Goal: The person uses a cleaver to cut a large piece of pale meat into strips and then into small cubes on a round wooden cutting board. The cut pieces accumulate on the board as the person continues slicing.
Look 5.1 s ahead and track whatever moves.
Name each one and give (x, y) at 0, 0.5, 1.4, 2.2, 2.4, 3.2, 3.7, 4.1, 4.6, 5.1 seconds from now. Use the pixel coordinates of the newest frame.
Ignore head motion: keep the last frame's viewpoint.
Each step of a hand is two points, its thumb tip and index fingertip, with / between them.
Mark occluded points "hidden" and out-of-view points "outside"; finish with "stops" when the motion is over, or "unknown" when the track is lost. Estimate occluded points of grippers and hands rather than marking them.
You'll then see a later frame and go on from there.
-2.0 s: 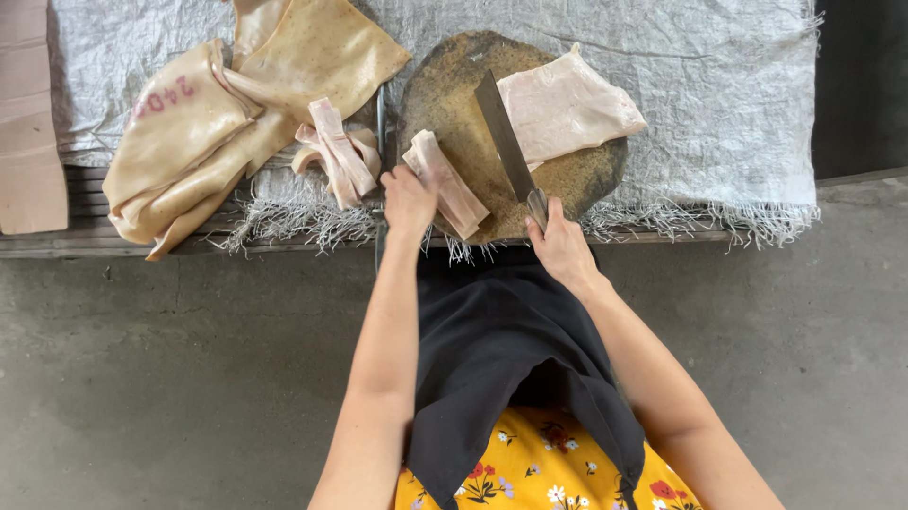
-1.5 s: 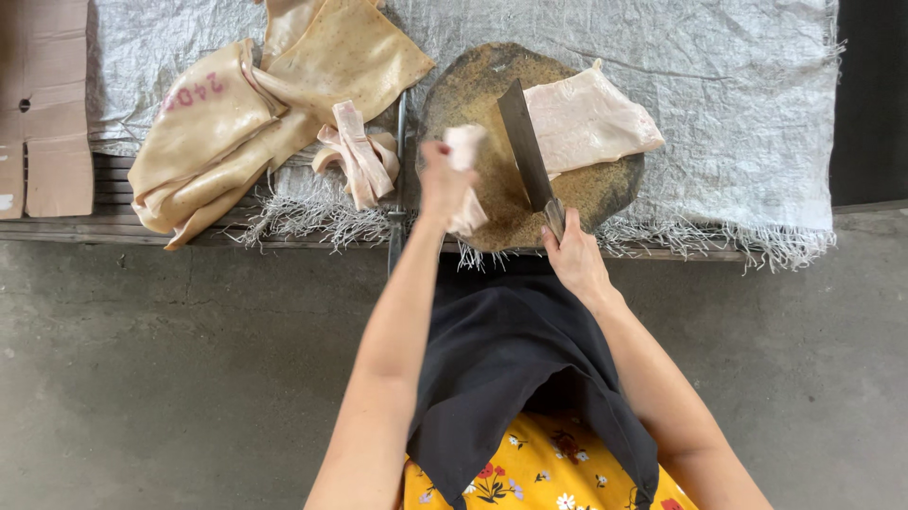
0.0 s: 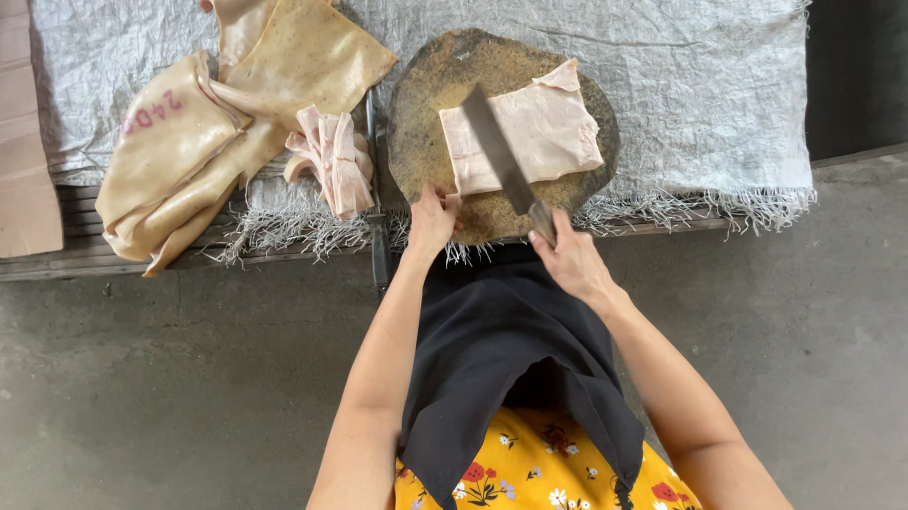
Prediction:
cleaver: (501, 156) (441, 170) (532, 132) (495, 70) (596, 40) (493, 79) (482, 149) (513, 102) (534, 56) (482, 121)
pale meat strip: hidden hidden hidden hidden hidden (469, 165) (460, 177) (423, 160) (428, 165) (414, 138)
left hand: (455, 198)/(444, 198) (453, 195)/(444, 198) (487, 183)/(475, 175) (434, 153)/(428, 145) (426, 147)/(418, 138) (465, 157)/(463, 141) (468, 178)/(460, 168) (413, 134)/(419, 110) (430, 144)/(417, 108) (468, 130)/(466, 106)
right hand: (531, 230)/(544, 203) (487, 240)/(498, 212) (573, 204)/(587, 176) (521, 176)/(534, 153) (535, 164)/(556, 138) (520, 175)/(537, 145) (507, 234)/(523, 206) (530, 202)/(549, 173) (551, 171)/(570, 144) (501, 202)/(519, 174)

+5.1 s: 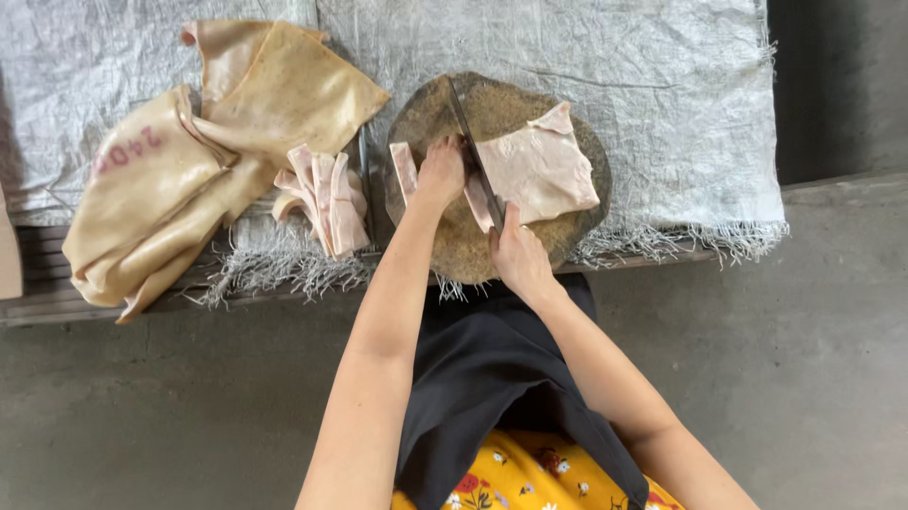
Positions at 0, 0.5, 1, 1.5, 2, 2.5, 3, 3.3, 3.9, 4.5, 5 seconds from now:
cleaver: (474, 149) (515, 133) (495, 184) (669, 109) (506, 145) (484, 79) (569, 117) (504, 166) (563, 146) (556, 175) (535, 113)
pale meat slab: (539, 170) (539, 170) (539, 170) (539, 170) (539, 170) (539, 170) (539, 170) (539, 170) (539, 170) (517, 182) (527, 180)
pale meat strip: (477, 198) (477, 200) (479, 222) (435, 225) (406, 194) stops
pale meat strip: hidden hidden hidden hidden (496, 201) (488, 183) (489, 192) (484, 195) (424, 211) (417, 197) hidden
left hand: (459, 155)/(457, 132) (471, 194)/(463, 185) (470, 218)/(464, 208) (438, 172)/(423, 131) (475, 156)/(472, 137) (479, 160)/(476, 145) (483, 196)/(486, 179) (481, 198)/(485, 186) (430, 167)/(404, 131) (486, 213)/(469, 176) (435, 175)/(407, 137)
right hand: (493, 228)/(511, 200) (539, 243)/(560, 210) (517, 261)/(532, 236) (591, 203)/(610, 181) (522, 222)/(537, 203) (498, 152)/(512, 140) (576, 224)/(595, 198) (527, 244)/(542, 228) (572, 232)/(589, 210) (577, 250)/(592, 222) (532, 226)/(545, 206)

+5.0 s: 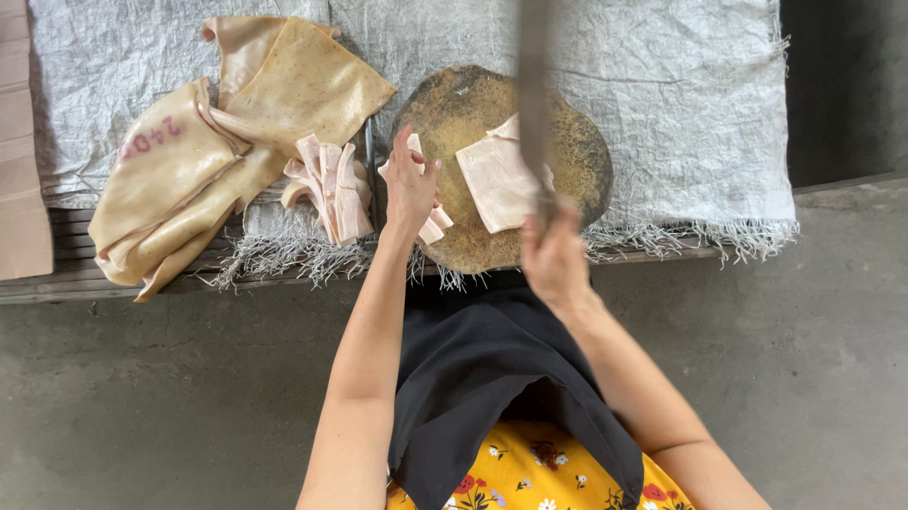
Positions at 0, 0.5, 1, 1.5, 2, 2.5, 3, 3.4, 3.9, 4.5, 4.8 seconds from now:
cleaver: (535, 99) (471, 122) (489, 109) (524, 115) (497, 168) (508, 126) (637, 77) (502, 135) (512, 98) (650, 118) (507, 173)
pale meat strip with tan skin: hidden (482, 190) (473, 183) (485, 199) (465, 198) (449, 180) (434, 163) stops
left hand: (437, 163)/(409, 126) (465, 156)/(460, 143) (458, 166)/(458, 156) (472, 195)/(473, 181) (460, 198)/(459, 176) (460, 164)/(467, 146) (474, 182)/(472, 170) (481, 160)/(472, 142) (484, 166)/(486, 155) (486, 186)/(483, 178) (487, 200)/(486, 192)
right hand: (532, 213)/(545, 193) (496, 207)/(510, 189) (520, 207)/(534, 181) (542, 243)/(561, 215) (521, 249)/(534, 226) (526, 204)/(546, 181) (563, 182)/(581, 158) (519, 212)/(535, 195) (535, 195)/(551, 183) (571, 246)/(593, 227) (527, 255)/(545, 245)

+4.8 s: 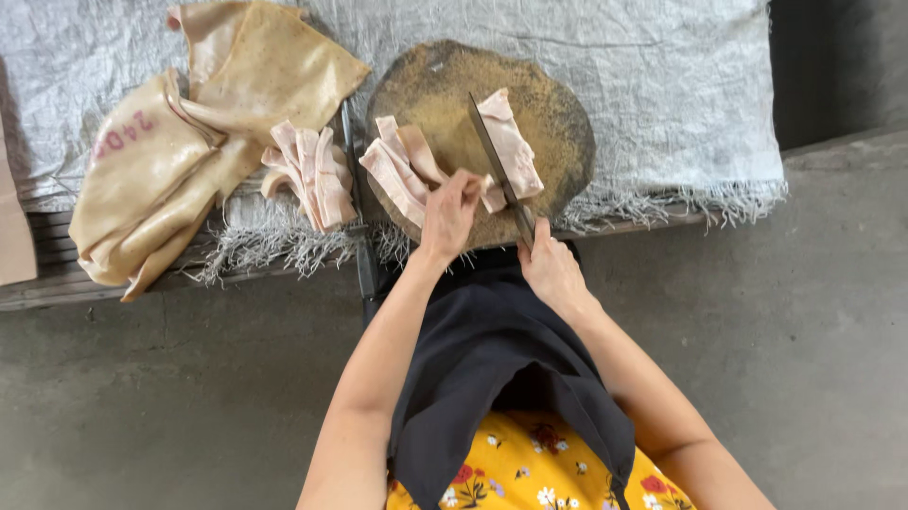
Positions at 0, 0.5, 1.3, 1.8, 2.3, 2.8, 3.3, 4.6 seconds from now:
cleaver: (497, 163) (499, 129) (547, 77) (498, 108) (476, 37) (526, 168) (516, 160) (524, 176)
pale meat slab: (512, 146) (512, 146) (512, 146) (507, 151) (510, 155) (511, 126) (511, 126) (451, 152)
pale meat strip: (487, 190) (417, 186) hidden hidden hidden hidden hidden hidden
pale meat strip: hidden hidden hidden hidden hidden (503, 177) (504, 179) (434, 185)
left hand: (477, 191)/(475, 183) (388, 164)/(386, 127) (464, 177)/(464, 156) (492, 134)/(483, 126) (483, 138)/(473, 115) (486, 165)/(494, 150) (488, 177)/(490, 162) (452, 178)/(437, 173)
right hand: (521, 245)/(539, 234) (533, 221)/(548, 201) (552, 181)/(559, 165) (518, 188)/(536, 176) (500, 113)/(510, 104) (552, 244)/(567, 225) (537, 235)/(552, 217) (537, 265)/(550, 247)

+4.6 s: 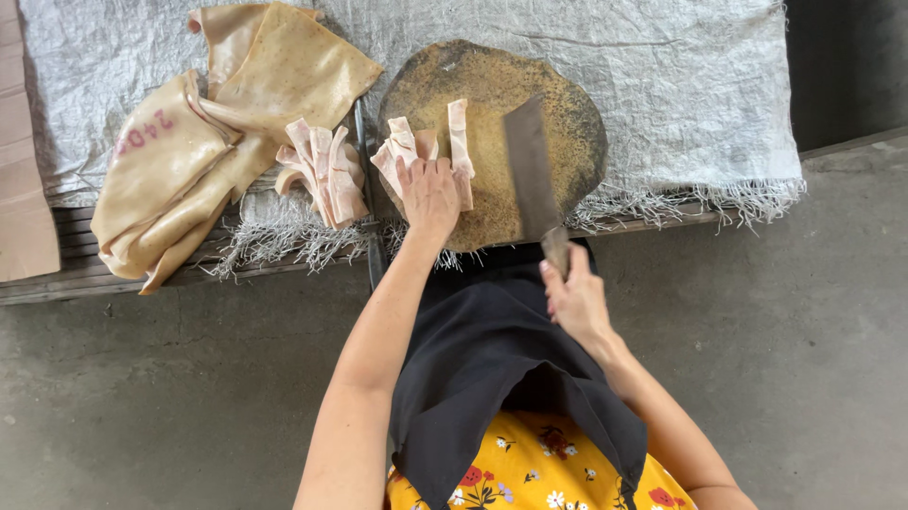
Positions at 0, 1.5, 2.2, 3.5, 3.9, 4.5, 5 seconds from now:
cleaver: (533, 173) (582, 69) (576, 85) (549, 113) (517, 130) (578, 78) (529, 111)
pale meat slab: (460, 149) (513, 160) (508, 159) (508, 158) (503, 165) (507, 158) (506, 157)
left hand: (461, 175)/(446, 169) (473, 175)/(465, 166) (478, 171)/(469, 163) (488, 163)/(484, 155) (486, 167)/(481, 160) (492, 161)/(489, 153) (495, 161)/(492, 155)
right hand: (545, 263)/(558, 245) (572, 194)/(592, 177) (576, 191)/(599, 166) (564, 202)/(583, 180) (536, 210)/(554, 192) (571, 182)/(596, 154) (546, 202)/(561, 184)

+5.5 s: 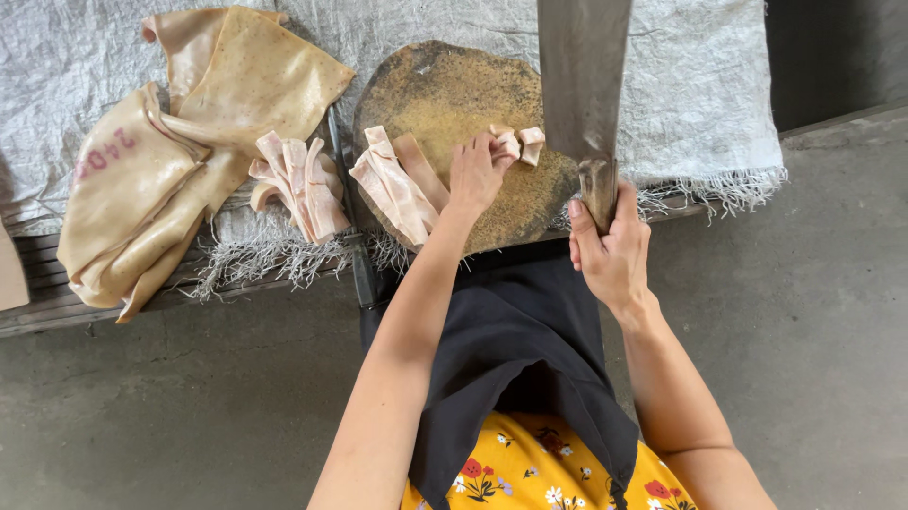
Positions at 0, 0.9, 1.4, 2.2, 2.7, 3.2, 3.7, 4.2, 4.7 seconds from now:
cleaver: (585, 88) (467, 125) (498, 124) (463, 115) (584, 123) stops
pale meat slab: (501, 147) (472, 164) (482, 156) hidden hidden hidden hidden hidden hidden
pale meat strip with tan skin: (420, 169) (420, 169) (420, 169) (420, 169) (420, 169) (420, 169) (420, 169) (420, 169) (446, 175)
handful of meat cubes: hidden (518, 143) (518, 143) (518, 143) (520, 130) (478, 116) (471, 68) (517, 21) (517, 21)
left hand: (512, 157)/(494, 145) (473, 160)/(467, 154) (477, 155)/(470, 140) (475, 167)/(471, 157) (531, 155)/(518, 112) (496, 137)/(503, 124) (480, 77)/(491, 77) (427, 115)/(415, 96) (432, 145)/(423, 141)
right hand: (574, 203)/(591, 191) (502, 202)/(517, 183) (526, 211)/(542, 188) (499, 192)/(511, 181) (577, 206)/(587, 208) (578, 212)/(590, 208) (577, 210)/(589, 214) (582, 206)/(592, 207) (583, 215)/(594, 210)

